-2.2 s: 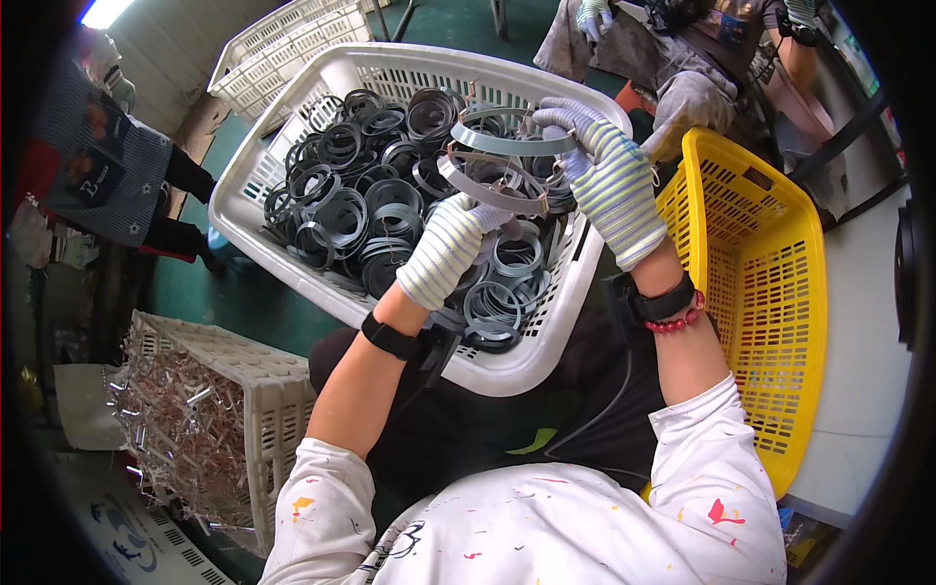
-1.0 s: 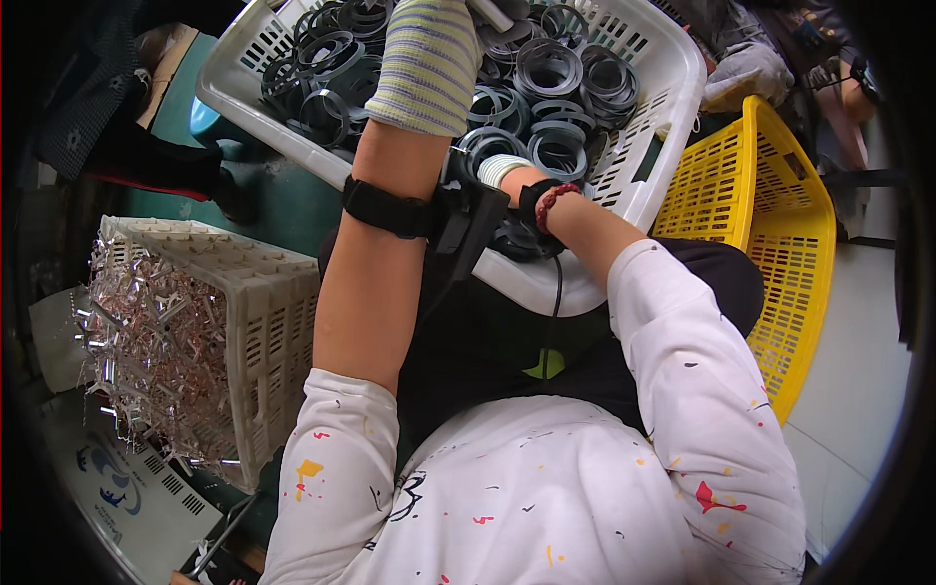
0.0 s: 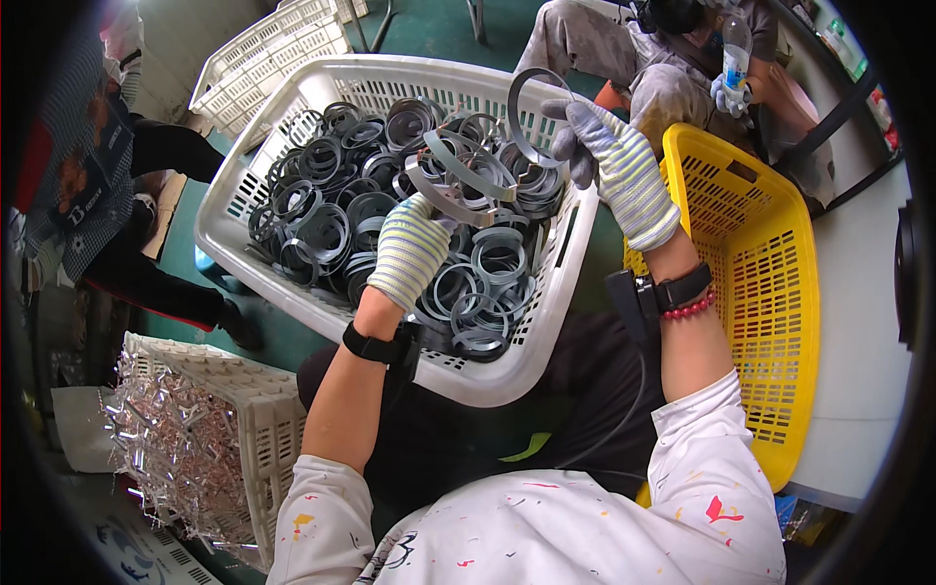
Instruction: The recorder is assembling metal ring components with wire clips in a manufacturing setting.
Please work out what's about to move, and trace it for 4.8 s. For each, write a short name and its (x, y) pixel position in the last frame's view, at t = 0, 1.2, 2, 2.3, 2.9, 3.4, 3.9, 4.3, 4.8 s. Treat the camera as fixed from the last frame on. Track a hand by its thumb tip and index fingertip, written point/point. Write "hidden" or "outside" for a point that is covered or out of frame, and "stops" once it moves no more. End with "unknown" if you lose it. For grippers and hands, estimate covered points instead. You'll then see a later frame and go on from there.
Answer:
wire clip holder with grey rings: (461, 178) (463, 190) (448, 182) (459, 197) (761, 335) (667, 389) hidden hidden hidden
grey metal ring: (543, 117) (500, 155) (441, 126) (445, 133) (769, 321) (673, 379) hidden hidden hidden
left hand: (452, 219)/(453, 201) (458, 230)/(465, 224) (478, 213)/(491, 194) (487, 223)/(497, 201) (513, 274)/(521, 264) (483, 300)/(481, 292) (279, 330)/(280, 314) (244, 416)/(203, 391) (177, 425)/(141, 427)
right hand: (571, 111)/(548, 114) (528, 205)/(510, 150) (486, 245)/(483, 222) (466, 253)/(452, 233) (743, 349)/(737, 364) (649, 404)/(654, 412) (717, 318)/(712, 330) (602, 154)/(583, 150) (445, 311)/(442, 308)

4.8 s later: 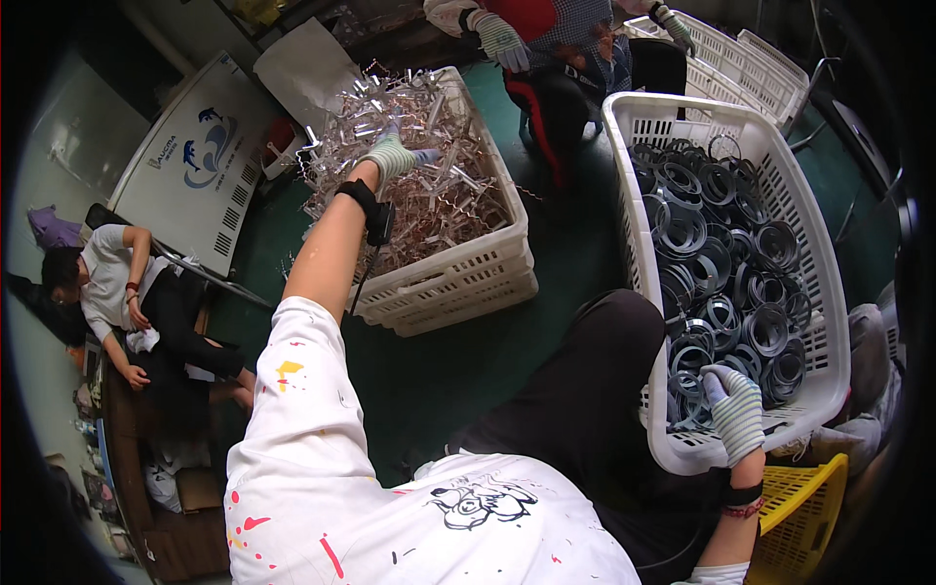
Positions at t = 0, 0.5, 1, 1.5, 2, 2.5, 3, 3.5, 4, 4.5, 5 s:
bunch of wire clips: hidden hidden hidden hidden hidden (408, 136) (405, 117) (433, 107) (659, 58) (743, 231) (743, 231)
left hand: (437, 158)/(397, 118) (428, 149)/(415, 122) (420, 147)/(404, 124) (427, 150)/(413, 142) (421, 150)/(409, 145) (420, 153)/(406, 154) (408, 130)/(403, 132) (401, 64)/(407, 66) (670, 18)/(695, 28) (779, 168)/(771, 164) (565, 329)/(569, 310)
right hand: (713, 375)/(709, 371) (712, 389)/(713, 382) (704, 388)/(705, 382) (698, 397)/(699, 394) (692, 393)/(694, 397) (694, 397)/(696, 393) (694, 404)/(696, 404) (689, 401)/(692, 400) (692, 402)/(696, 400) (712, 404)/(716, 405) (660, 439)/(666, 425)

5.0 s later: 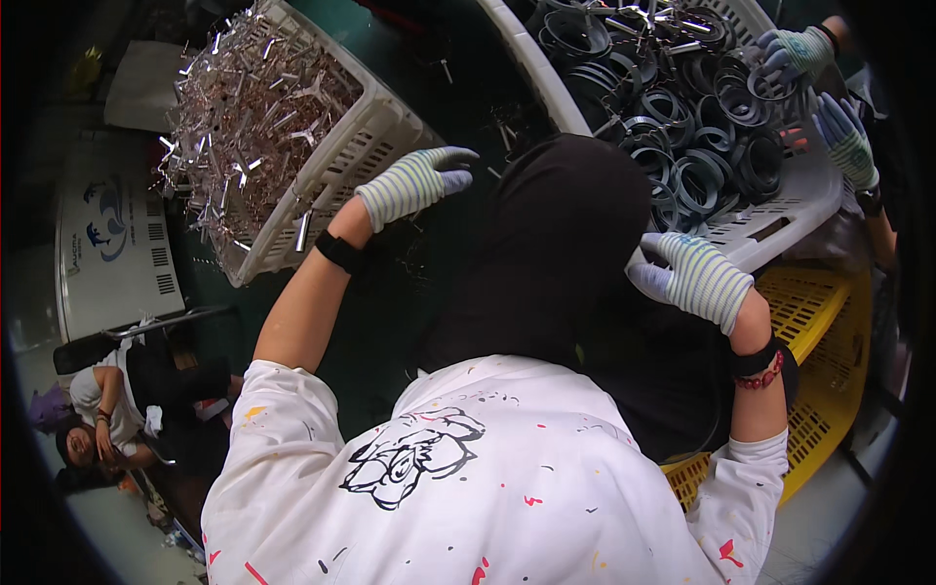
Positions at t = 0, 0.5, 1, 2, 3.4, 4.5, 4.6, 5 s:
three-pronged wire clip: hidden (424, 210) (442, 142) hidden hidden hidden hidden hidden
three-pronged wire clip: hidden hidden hidden hidden hidden (423, 304) (422, 310) (445, 312)
left hand: (471, 180)/(473, 158) (433, 247)/(414, 206) (433, 159)/(436, 151) (530, 151)/(506, 101) (503, 105)/(513, 87) (413, 277)/(403, 260) (412, 286)/(396, 267) (433, 295)/(424, 291)
right hand: (638, 271)/(640, 251) (610, 297)/(619, 267) (630, 292)/(638, 259) (641, 292)/(653, 262) (645, 278)/(655, 253) (684, 336)/(694, 318) (688, 335)/(696, 316) (670, 293)/(680, 271)

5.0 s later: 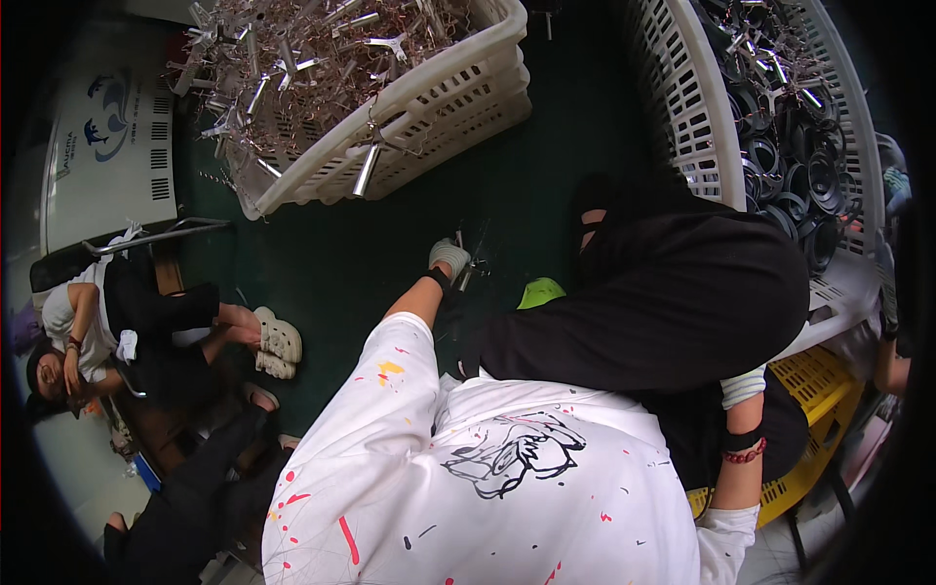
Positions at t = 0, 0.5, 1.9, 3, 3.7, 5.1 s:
three-pronged wire clip: (467, 272) (624, 88) (736, 168) hidden hidden hidden
three-pronged wire clip: (459, 243) (672, 36) (626, 10) (848, 221) (842, 246) (874, 287)
grey metal ring: hidden hidden hidden (871, 265) (895, 299) (890, 272)
left hand: (464, 255)/(455, 248) (683, 48)/(673, 12) (629, 39)/(614, 49) (829, 220)/(834, 213) (834, 241)/(830, 240) (867, 302)/(858, 311)
right hand: (718, 334)/(730, 315) (709, 301)/(721, 286) (772, 250)/(778, 229) (877, 295)/(874, 282) (878, 343)/(886, 318) unknown

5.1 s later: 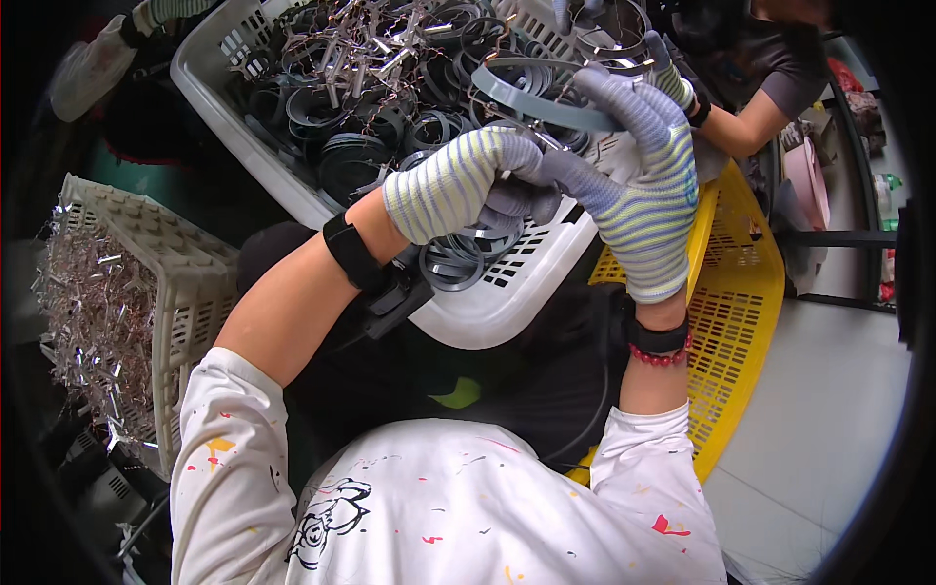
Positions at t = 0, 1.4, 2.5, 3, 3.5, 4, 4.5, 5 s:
three-pronged wire clip: (535, 139) hidden (458, 83) (442, 75) (488, 91) (520, 127) (512, 117) (521, 118)
grey metal ring: (544, 95) hidden (464, 69) (444, 57) (478, 83) (505, 117) (504, 104) (517, 125)
grey metal ring: hidden hidden (509, 147) (536, 122) (619, 85) (587, 102) (560, 94) (562, 75)
left hand: (551, 160)/(563, 173) (453, 33)/(482, 33) (498, 100)/(512, 94) (492, 86)/(495, 71) (491, 116)/(492, 92) (487, 138)/(491, 134) (494, 133)/(493, 123) (536, 187)/(566, 168)
right hand: (553, 162)/(599, 72) (477, 209)/(471, 165) (570, 142)/(565, 150) (560, 136)/(569, 144) (682, 94)/(647, 86) (619, 125)/(611, 107) (564, 154)/(579, 79) (600, 127)/(603, 69)

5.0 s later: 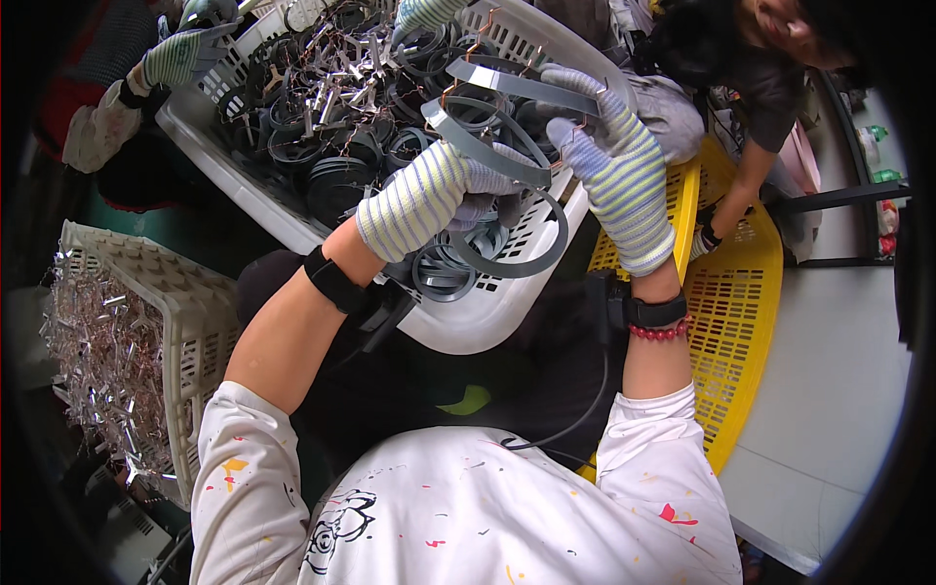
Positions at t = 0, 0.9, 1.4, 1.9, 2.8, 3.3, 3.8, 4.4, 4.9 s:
three-pronged wire clip: (490, 135) (431, 95) (455, 109) (454, 114) (504, 150) (495, 139) (511, 163) (507, 166) (460, 119)
grey metal ring: (487, 142) (431, 95) (458, 115) (454, 117) (485, 144) (477, 139) (492, 165) (490, 165) (460, 122)
grey metal ring: (524, 88) (430, 51) (459, 70) (458, 71) (524, 136) (514, 122) (530, 159) (523, 151) (453, 84)
grey metal ring: (507, 228) (502, 155) (515, 164) (523, 156) (561, 125) (553, 104) (566, 160) (563, 140) (447, 50)
left hand: (512, 199)/(539, 177) (477, 113)/(487, 106) (503, 137)/(511, 119) (470, 132)/(481, 117) (482, 167)/(479, 158) (466, 158)/(466, 151) (482, 180)/(489, 166) (487, 187)/(501, 172) (506, 147)/(515, 136)
right hand: (567, 133)/(562, 76) (555, 147)/(554, 141) (555, 156)/(563, 169) (554, 148)/(564, 160) (602, 110)/(589, 106) (585, 130)/(578, 89) (596, 126)/(584, 100) (613, 109)/(599, 93) (501, 199)/(496, 191)

